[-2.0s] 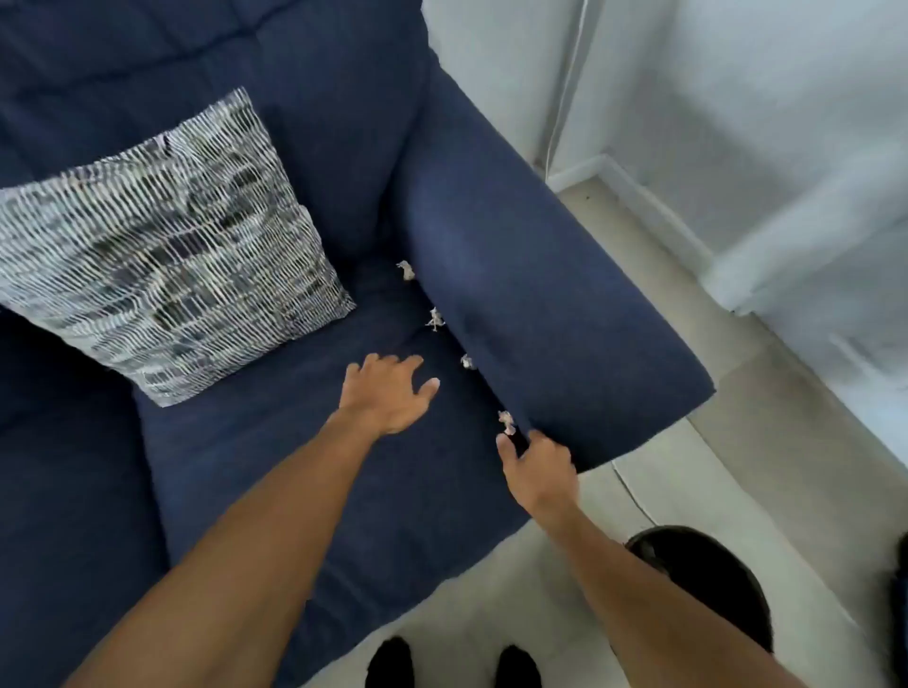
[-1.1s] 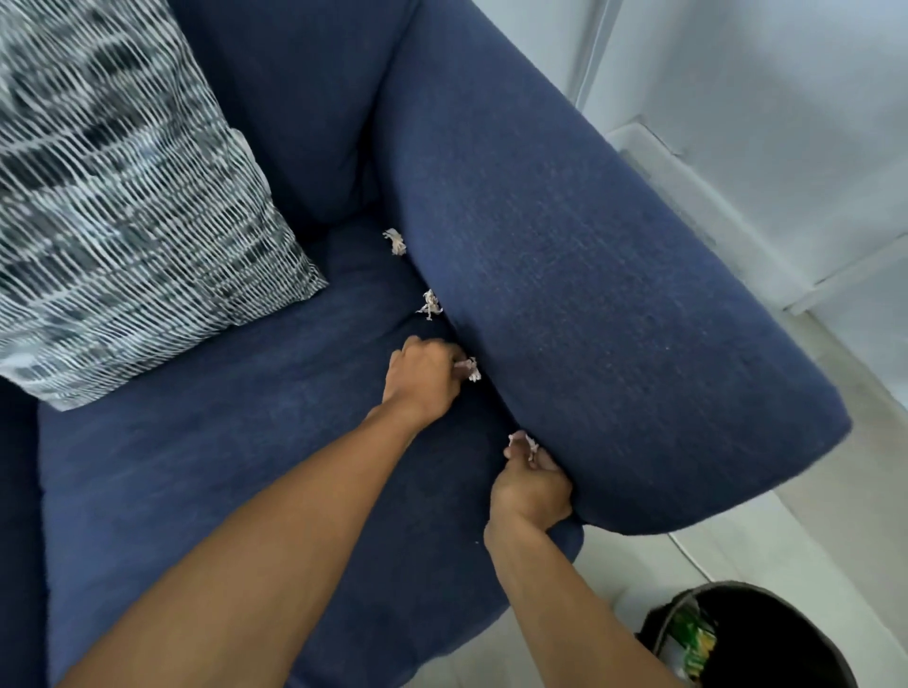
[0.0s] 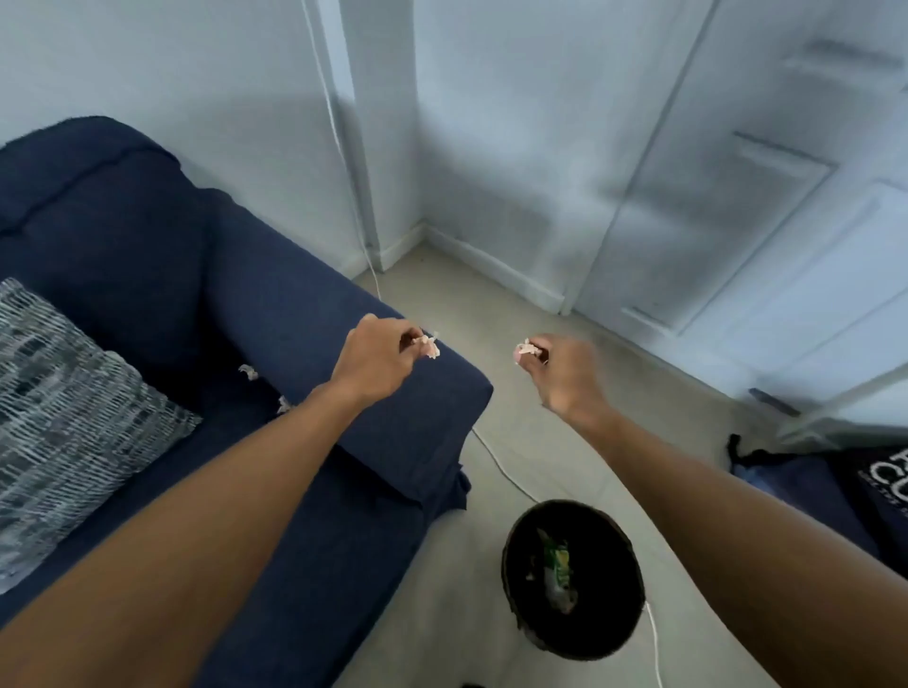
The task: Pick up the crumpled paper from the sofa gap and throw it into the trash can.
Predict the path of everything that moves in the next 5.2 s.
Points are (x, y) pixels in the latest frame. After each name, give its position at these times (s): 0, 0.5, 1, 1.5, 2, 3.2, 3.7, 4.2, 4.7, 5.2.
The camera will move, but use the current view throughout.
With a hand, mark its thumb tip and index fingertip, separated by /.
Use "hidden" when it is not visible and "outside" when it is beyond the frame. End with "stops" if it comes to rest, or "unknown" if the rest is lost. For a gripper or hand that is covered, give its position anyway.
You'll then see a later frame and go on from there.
crumpled white paper: (526, 350) (650, 468) (629, 570) (584, 599) hidden hidden hidden hidden hidden hidden
crumpled white paper: (428, 346) (576, 450) (576, 543) (580, 556) (579, 573) hidden hidden hidden hidden hidden
left hand: (426, 341)/(426, 347) (571, 450)/(565, 446) (571, 540)/(569, 538) (585, 561)/(571, 528) (597, 517)/(580, 465) (158, 313)/(119, 266) (37, 373)/outside (147, 397)/(126, 371) (231, 384)/(225, 369) (253, 377)/(255, 375)
right hand: (518, 354)/(526, 368) (636, 467)/(655, 488) (623, 569)/(626, 579) (595, 598)/(641, 536) (610, 556)/(656, 497) (273, 332)/(309, 229) (179, 363)/(203, 262) (204, 407)/(238, 350) (259, 407)/(286, 406) (287, 397)/(289, 403)

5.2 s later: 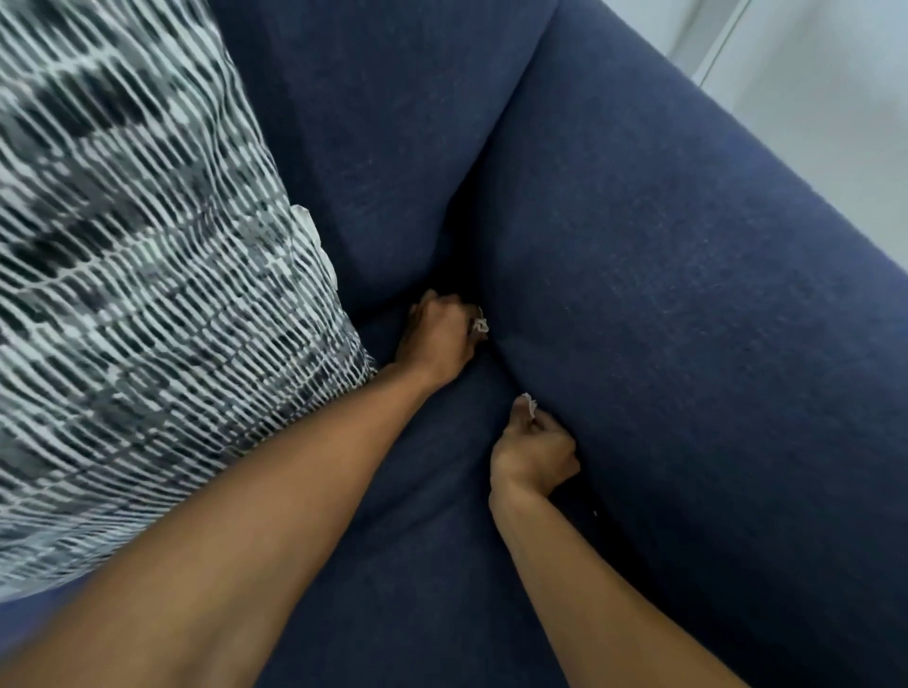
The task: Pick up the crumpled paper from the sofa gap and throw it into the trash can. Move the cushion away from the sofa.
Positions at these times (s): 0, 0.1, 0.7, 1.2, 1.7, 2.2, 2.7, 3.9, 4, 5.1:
crumpled white paper: (529, 406) (530, 408) (581, 372) hidden hidden hidden outside hidden hidden hidden
crumpled white paper: (480, 325) (479, 326) (471, 306) hidden hidden hidden outside hidden hidden hidden
left hand: (472, 331)/(472, 329) (463, 331)/(473, 333) (459, 308)/(465, 306) unknown
right hand: (525, 397)/(517, 403) (527, 399)/(517, 404) (576, 366)/(551, 388) unknown

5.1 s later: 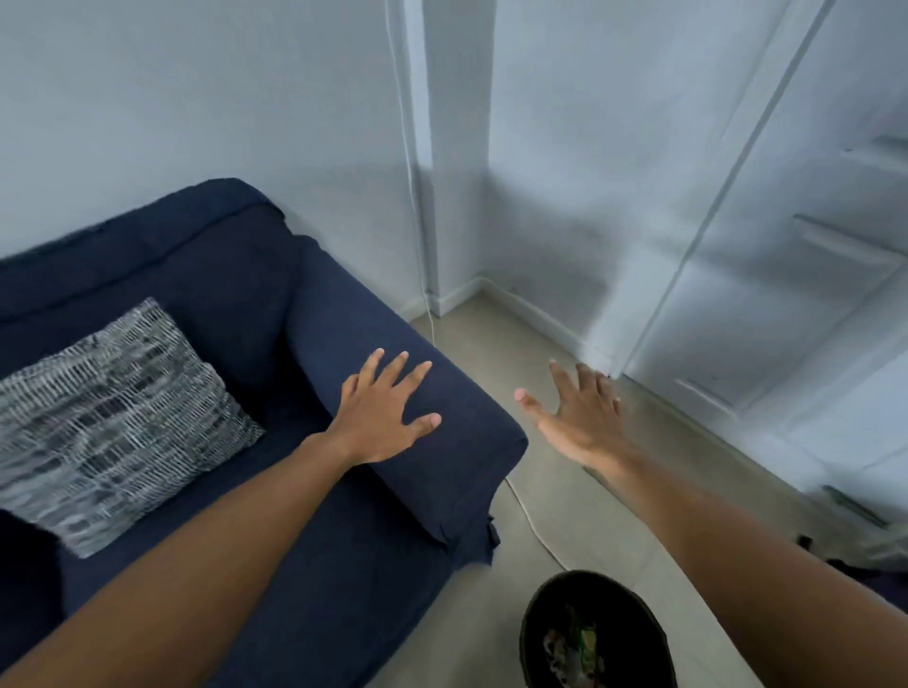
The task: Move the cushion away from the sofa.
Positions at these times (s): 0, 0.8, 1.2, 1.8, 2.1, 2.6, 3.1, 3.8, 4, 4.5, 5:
black and white patterned cushion: (113, 426) (113, 426) (113, 426) (113, 426) (113, 426) (128, 443) (205, 535) (276, 608) (279, 610) (269, 595) (269, 595)
left hand: (439, 412)/(427, 357) outside outside (13, 486)/outside (28, 469)/outside outside (34, 543)/outside (127, 646)/(75, 650) (123, 634)/(71, 630) (58, 547)/(11, 528) outside
right hand: (521, 392)/(555, 360) (96, 363)/(153, 307) (60, 398)/(116, 339) (122, 409)/(176, 360) (133, 402)/(194, 357) (136, 393)/(189, 362) (194, 459)/(248, 426) (257, 532)/(301, 500) (252, 526)/(298, 491) (175, 474)/(218, 425) (105, 397)/(149, 348)

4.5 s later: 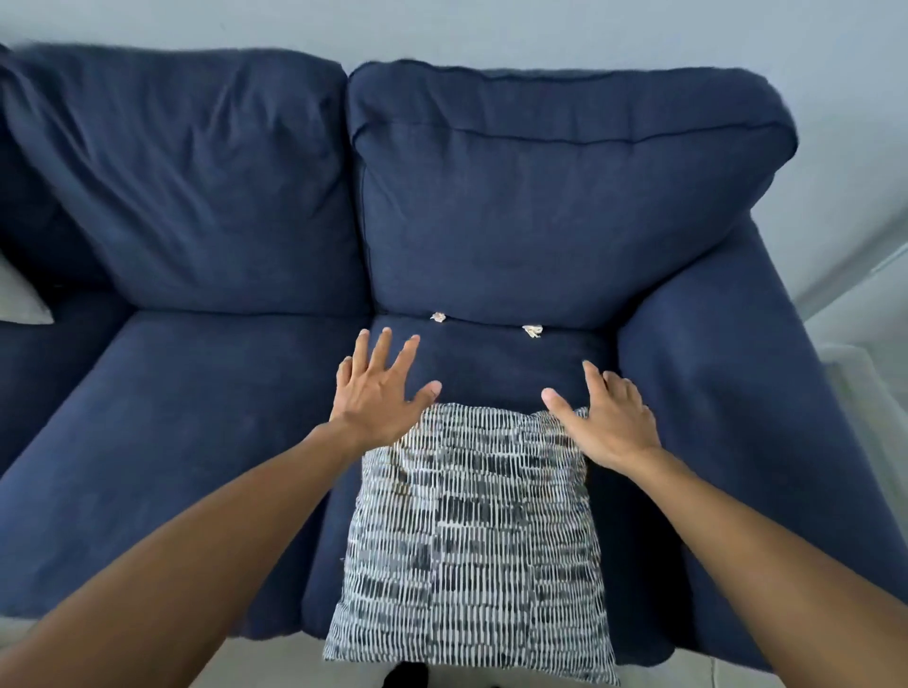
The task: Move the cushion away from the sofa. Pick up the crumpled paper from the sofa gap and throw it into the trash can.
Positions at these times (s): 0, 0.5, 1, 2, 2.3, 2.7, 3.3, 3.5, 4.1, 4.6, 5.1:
crumpled white paper: (438, 316) (438, 316) (438, 316) (438, 316) (440, 315) (442, 312) (487, 267) (549, 247) outside outside outside
crumpled white paper: (532, 331) (532, 331) (532, 331) (532, 331) (535, 327) (540, 326) (642, 299) (744, 294) outside outside outside
left hand: (436, 381)/(410, 331) (453, 280)/(425, 225) (462, 310)/(438, 266) (450, 323)/(435, 320) (442, 318)/(433, 325) (441, 313)/(437, 319) (483, 271)/(478, 272) (543, 250)/(536, 259) outside/(901, 354) outside outside
right hand: (549, 392)/(590, 361) (569, 283)/(614, 249) (557, 317)/(591, 290) (517, 326)/(529, 334) (525, 325)/(531, 333) (530, 323)/(533, 335) (630, 294)/(632, 310) (731, 286)/(728, 310) outside outside outside

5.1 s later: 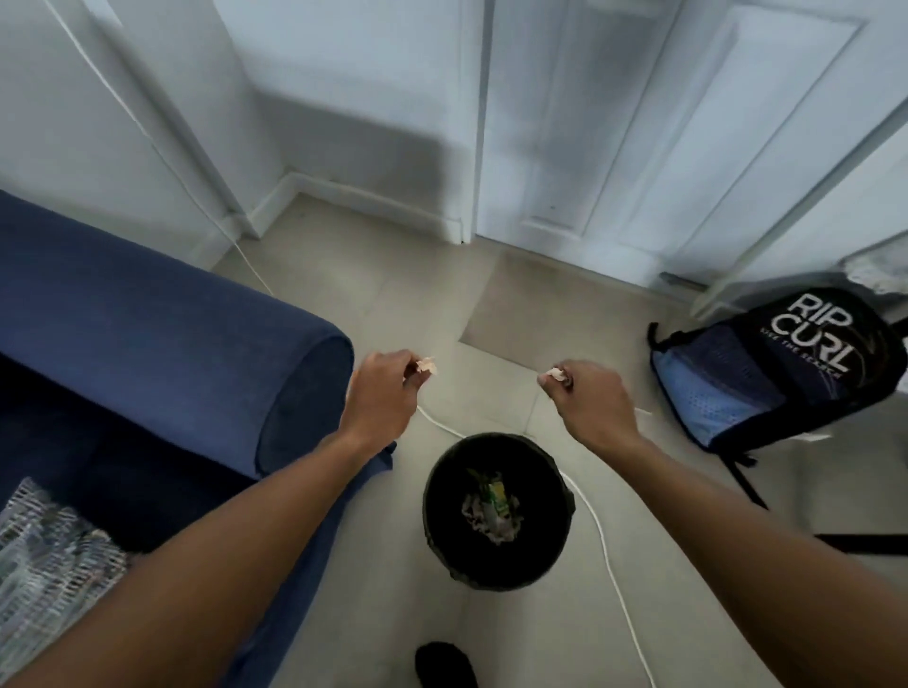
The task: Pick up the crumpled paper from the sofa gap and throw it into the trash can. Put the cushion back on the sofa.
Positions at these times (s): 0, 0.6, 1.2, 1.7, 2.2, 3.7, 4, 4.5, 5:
black and white patterned cushion: (45, 575) (45, 575) (45, 575) (45, 575) (45, 575) (45, 575) (45, 575) (45, 575) (106, 649)
crumpled white paper: (426, 366) (445, 434) (465, 470) hidden hidden hidden hidden hidden hidden
crumpled white paper: (556, 374) (543, 470) hidden hidden hidden hidden hidden hidden hidden
left hand: (422, 369)/(416, 373) (443, 435)/(439, 436) (471, 486)/(455, 434) (464, 440)/(437, 378) (400, 307)/(359, 235) unknown
right hand: (542, 374)/(562, 396) (526, 472)/(544, 459) (511, 473)/(552, 416) (507, 443)/(549, 390) (493, 306)/(541, 246) unknown

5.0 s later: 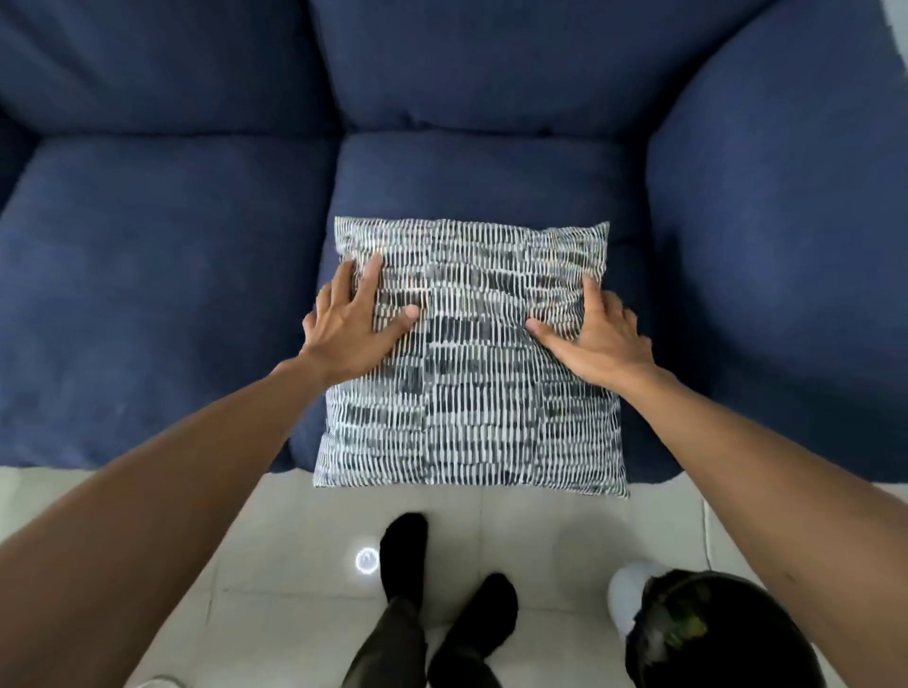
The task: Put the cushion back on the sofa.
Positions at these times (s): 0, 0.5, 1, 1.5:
black and white patterned cushion: (472, 352) (474, 349) (474, 176) (499, 37)
left hand: (418, 308)/(378, 252) (412, 280)/(346, 225) (385, 73)/outside outside
right hand: (529, 325)/(587, 275) (531, 300)/(601, 251) (552, 107)/(650, 35) outside

